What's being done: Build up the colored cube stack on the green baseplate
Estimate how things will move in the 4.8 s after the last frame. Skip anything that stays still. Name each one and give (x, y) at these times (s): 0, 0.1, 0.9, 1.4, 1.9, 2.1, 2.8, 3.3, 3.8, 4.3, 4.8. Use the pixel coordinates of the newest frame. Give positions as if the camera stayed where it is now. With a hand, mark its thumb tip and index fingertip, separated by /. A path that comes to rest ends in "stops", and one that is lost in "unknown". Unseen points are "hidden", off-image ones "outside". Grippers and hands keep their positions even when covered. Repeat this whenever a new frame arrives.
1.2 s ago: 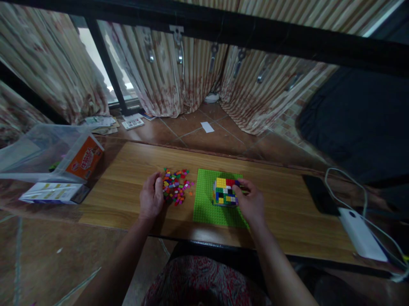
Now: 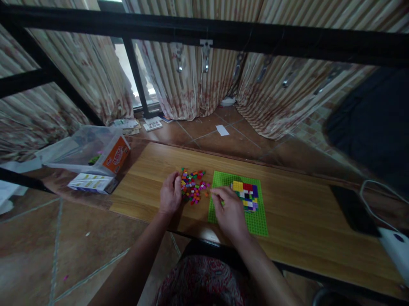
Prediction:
small purple brick: hidden hidden hidden (201, 183) (244, 189) (258, 189) (249, 189) (254, 188) hidden hidden hidden
left hand: (179, 178)/(180, 173) (179, 179)/(180, 173) (179, 179)/(180, 173) (179, 178)/(180, 173) (179, 178)/(180, 173) (179, 178)/(180, 173) (180, 178)/(181, 173) (180, 178)/(181, 173) (180, 178)/(181, 174) (172, 178)/(176, 173) (165, 177)/(171, 172)
right hand: (216, 194)/(209, 192) (208, 191)/(201, 190) (202, 188)/(198, 189) (204, 188)/(198, 184) (246, 192)/(239, 190) (259, 191)/(254, 190) (250, 190)/(247, 190) (252, 190)/(253, 183) (250, 189)/(250, 183) (252, 190)/(254, 183) (210, 198)/(205, 198)

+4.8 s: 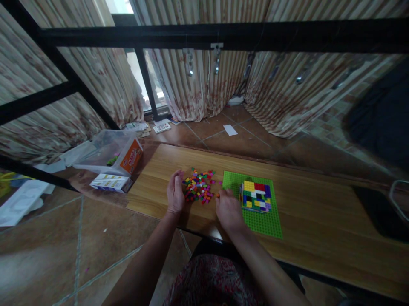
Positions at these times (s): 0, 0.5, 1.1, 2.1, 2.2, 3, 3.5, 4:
small pink brick: (220, 183) (217, 184) (220, 191) (242, 189) (242, 189) (243, 190) (245, 197) (250, 202)
left hand: (177, 176)/(182, 172) (182, 178)/(186, 173) (184, 177)/(187, 173) (239, 196)/(246, 191) (239, 197)/(245, 191) (242, 198)/(247, 192) (248, 195)/(246, 197) (255, 203)/(250, 205)
right hand: (220, 197)/(215, 197) (219, 188)/(213, 188) (223, 192)/(219, 193) (246, 190)/(246, 195) (246, 189)/(245, 194) (249, 191)/(244, 194) (249, 200)/(241, 202) (255, 206)/(248, 208)

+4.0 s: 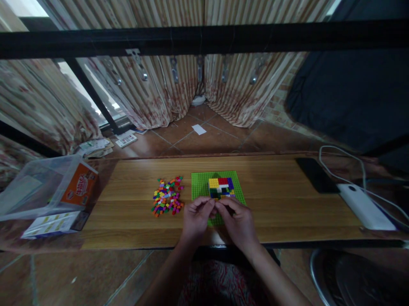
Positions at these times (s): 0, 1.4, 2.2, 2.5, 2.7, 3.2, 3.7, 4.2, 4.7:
small pink brick: (215, 201) (218, 189) hidden hidden hidden hidden hidden hidden hidden
left hand: (216, 202)/(215, 204) (215, 199)/(218, 189) (185, 216)/(189, 211) (166, 220)/(170, 217) (170, 218)/(174, 214) (177, 213)/(179, 211) (184, 209)/(185, 208) (213, 193)/(218, 191) (215, 190)/(220, 193)
right hand: (218, 204)/(214, 208) (219, 188)/(222, 183) (244, 193)/(246, 188) (258, 207)/(256, 206) (253, 208)/(251, 207) stops

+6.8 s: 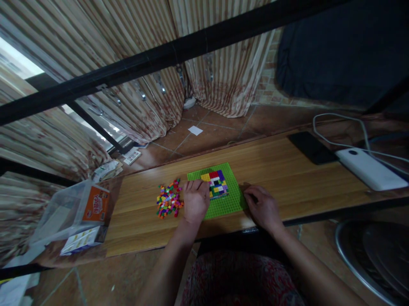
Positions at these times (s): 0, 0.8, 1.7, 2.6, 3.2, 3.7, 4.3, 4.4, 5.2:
small magenta brick: hidden hidden hidden (190, 193) (209, 184) stops
left hand: (208, 186)/(209, 189) (201, 180)/(198, 173) (189, 200)/(191, 193) (188, 195)/(192, 195) (205, 185)/(208, 185) (204, 187)/(207, 181) (203, 184)/(204, 182) (203, 184)/(203, 182) (181, 189)/(186, 188)

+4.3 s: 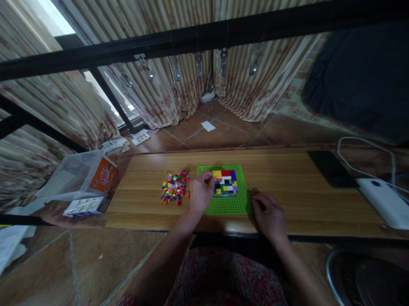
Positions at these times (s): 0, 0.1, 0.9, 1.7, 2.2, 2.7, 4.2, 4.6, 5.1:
left hand: (213, 179)/(214, 177) (213, 179)/(214, 177) (190, 179)/(194, 179) (194, 180)/(198, 181) (211, 180)/(214, 179) (215, 179)/(217, 178) (172, 200)/(174, 199) (178, 202)/(180, 202) (177, 201)/(181, 200)

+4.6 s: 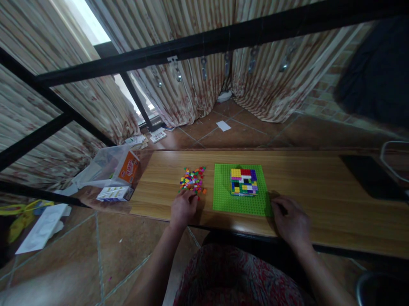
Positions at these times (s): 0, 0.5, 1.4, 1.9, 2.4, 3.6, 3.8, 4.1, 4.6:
left hand: (195, 197)/(196, 197) (195, 196)/(198, 195) (230, 180)/(231, 168) (233, 181)/(231, 168) (232, 178)/(228, 171) (234, 177)/(233, 175) (233, 178)/(233, 175) (234, 178)/(233, 175) (206, 184)/(206, 182)

